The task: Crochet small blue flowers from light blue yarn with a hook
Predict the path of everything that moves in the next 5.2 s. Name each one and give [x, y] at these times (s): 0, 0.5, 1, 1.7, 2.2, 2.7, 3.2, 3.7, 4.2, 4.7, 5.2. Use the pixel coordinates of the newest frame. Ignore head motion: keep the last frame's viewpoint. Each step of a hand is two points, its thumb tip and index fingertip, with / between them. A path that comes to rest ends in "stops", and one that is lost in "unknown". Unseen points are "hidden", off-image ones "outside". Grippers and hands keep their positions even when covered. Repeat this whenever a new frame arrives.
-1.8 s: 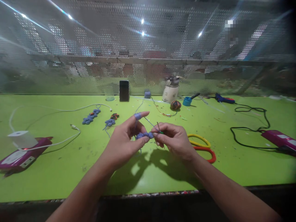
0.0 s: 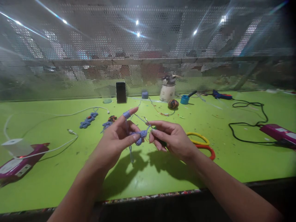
green-handled crochet hook: [155, 132] [152, 133] [154, 139] [150, 136] [152, 139] [152, 135] [156, 133] [164, 131] [162, 140] [154, 139] [154, 137]
light blue crochet flower piece: [140, 136] [139, 141] [139, 144] [139, 149] [133, 145] [139, 151] [139, 139] [139, 137] [141, 143] [144, 145] [144, 144]
left hand: [142, 134]/[137, 109] [144, 127]/[140, 113] [148, 136]/[138, 112] [145, 135]/[143, 117] [140, 132]/[139, 118] [150, 141]/[146, 119] [147, 141]/[144, 119] [144, 141]/[146, 122] [149, 147]/[150, 129] [151, 143]/[151, 128] [148, 140]/[149, 127]
right hand: [152, 132]/[146, 124] [149, 136]/[143, 128] [147, 140]/[140, 135] [148, 140]/[144, 134] [151, 143]/[144, 140] [150, 140]/[141, 131] [154, 137]/[146, 132] [163, 134]/[152, 129] [158, 143]/[145, 142] [150, 143]/[145, 143] [148, 141]/[149, 141]

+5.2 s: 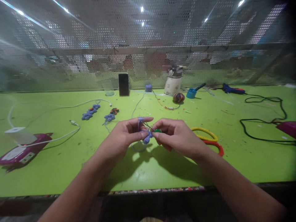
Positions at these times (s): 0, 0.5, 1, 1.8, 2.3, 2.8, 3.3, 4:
green-handled crochet hook: [157, 131] [166, 133] [164, 133] [162, 134] [156, 130] [155, 128] [154, 130] [166, 135]
light blue crochet flower piece: [147, 138] [146, 137] [145, 137] [144, 136] [146, 133] [148, 130] [144, 131] [143, 134]
left hand: [151, 133]/[153, 120] [151, 134]/[153, 120] [151, 134]/[152, 120] [148, 134]/[151, 122] [146, 130]/[152, 118] [153, 127]/[145, 112] [149, 129]/[145, 113] [147, 132]/[150, 121]
right hand: [151, 134]/[152, 135] [165, 134]/[149, 136] [167, 135]/[151, 136] [169, 138]/[154, 136] [152, 132]/[145, 129] [151, 127]/[151, 119] [157, 134]/[150, 126] [161, 136]/[161, 140]

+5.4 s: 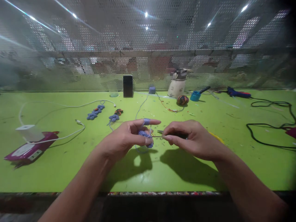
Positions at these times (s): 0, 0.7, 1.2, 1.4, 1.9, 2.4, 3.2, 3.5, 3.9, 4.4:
green-handled crochet hook: [169, 137] [175, 138] [174, 139] [175, 140] [171, 143] [173, 138] [177, 138] [177, 140] [175, 139] [174, 138]
left hand: [156, 143]/[160, 123] [157, 148]/[164, 127] [157, 150]/[164, 127] [156, 150]/[165, 129] [154, 151]/[164, 132] [155, 146]/[163, 125] [156, 146]/[162, 123] [156, 147]/[163, 125] [154, 146]/[163, 129] [155, 141]/[160, 125]
right hand: [166, 137]/[164, 140] [170, 139]/[169, 143] [172, 140]/[172, 144] [172, 141]/[171, 145] [169, 146]/[171, 150] [168, 141]/[170, 144] [173, 139]/[175, 146] [175, 140]/[176, 148] [172, 141]/[172, 146] [168, 139]/[170, 142]

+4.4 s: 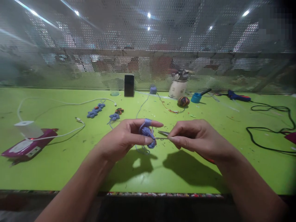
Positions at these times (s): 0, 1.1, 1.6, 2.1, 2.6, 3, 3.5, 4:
light blue crochet flower piece: [148, 137] [150, 132] [149, 131] [148, 130] [147, 130] stops
left hand: [157, 142]/[162, 126] [160, 134]/[159, 122] [158, 131]/[158, 120] [157, 131]/[156, 116] [157, 132]/[157, 117] [157, 132]/[156, 115] [159, 133]/[153, 112] [156, 130]/[154, 111]
right hand: [170, 140]/[172, 143] [165, 134]/[166, 138] [163, 134]/[165, 139] [166, 135]/[168, 140] [170, 133]/[168, 136] [172, 137]/[170, 141] stops

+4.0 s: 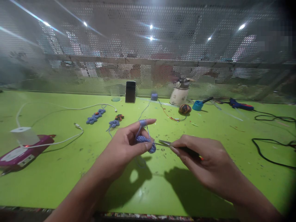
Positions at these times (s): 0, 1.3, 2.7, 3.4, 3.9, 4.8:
green-handled crochet hook: [179, 149] [178, 150] [181, 148] [170, 145] [172, 143] [168, 138]
light blue crochet flower piece: [147, 144] [146, 145] [147, 145] [153, 155] [152, 150] [150, 147]
left hand: [157, 142]/[155, 121] [157, 143]/[156, 123] [157, 142]/[157, 123] [162, 146]/[159, 121] [165, 146]/[155, 121] [161, 138]/[147, 123]
right hand: [176, 150]/[173, 153] [175, 149]/[173, 155] [177, 147]/[174, 151] [159, 149]/[164, 158] [158, 145]/[164, 153] [163, 139]/[159, 147]

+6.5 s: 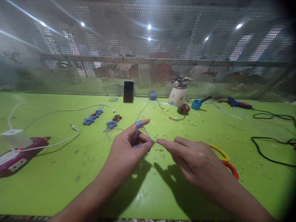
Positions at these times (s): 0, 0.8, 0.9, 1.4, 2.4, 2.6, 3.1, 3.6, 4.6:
light blue crochet flower piece: [141, 147] [142, 151] [142, 151] [142, 151] [142, 152] [142, 150] [141, 148] [141, 149] [144, 155]
left hand: [157, 141]/[149, 121] [158, 143]/[145, 118] [157, 143]/[143, 117] [156, 143]/[143, 119] [158, 143]/[145, 119] [157, 143]/[145, 119] [156, 145]/[148, 118] [158, 147]/[149, 117] [160, 145]/[146, 118]
right hand: [175, 150]/[157, 142] [174, 149]/[157, 142] [174, 150]/[157, 142] [175, 150]/[157, 143] [175, 152]/[158, 144] [175, 151]/[157, 143] [180, 156]/[158, 144] [176, 155]/[155, 144] [159, 147]/[149, 139]

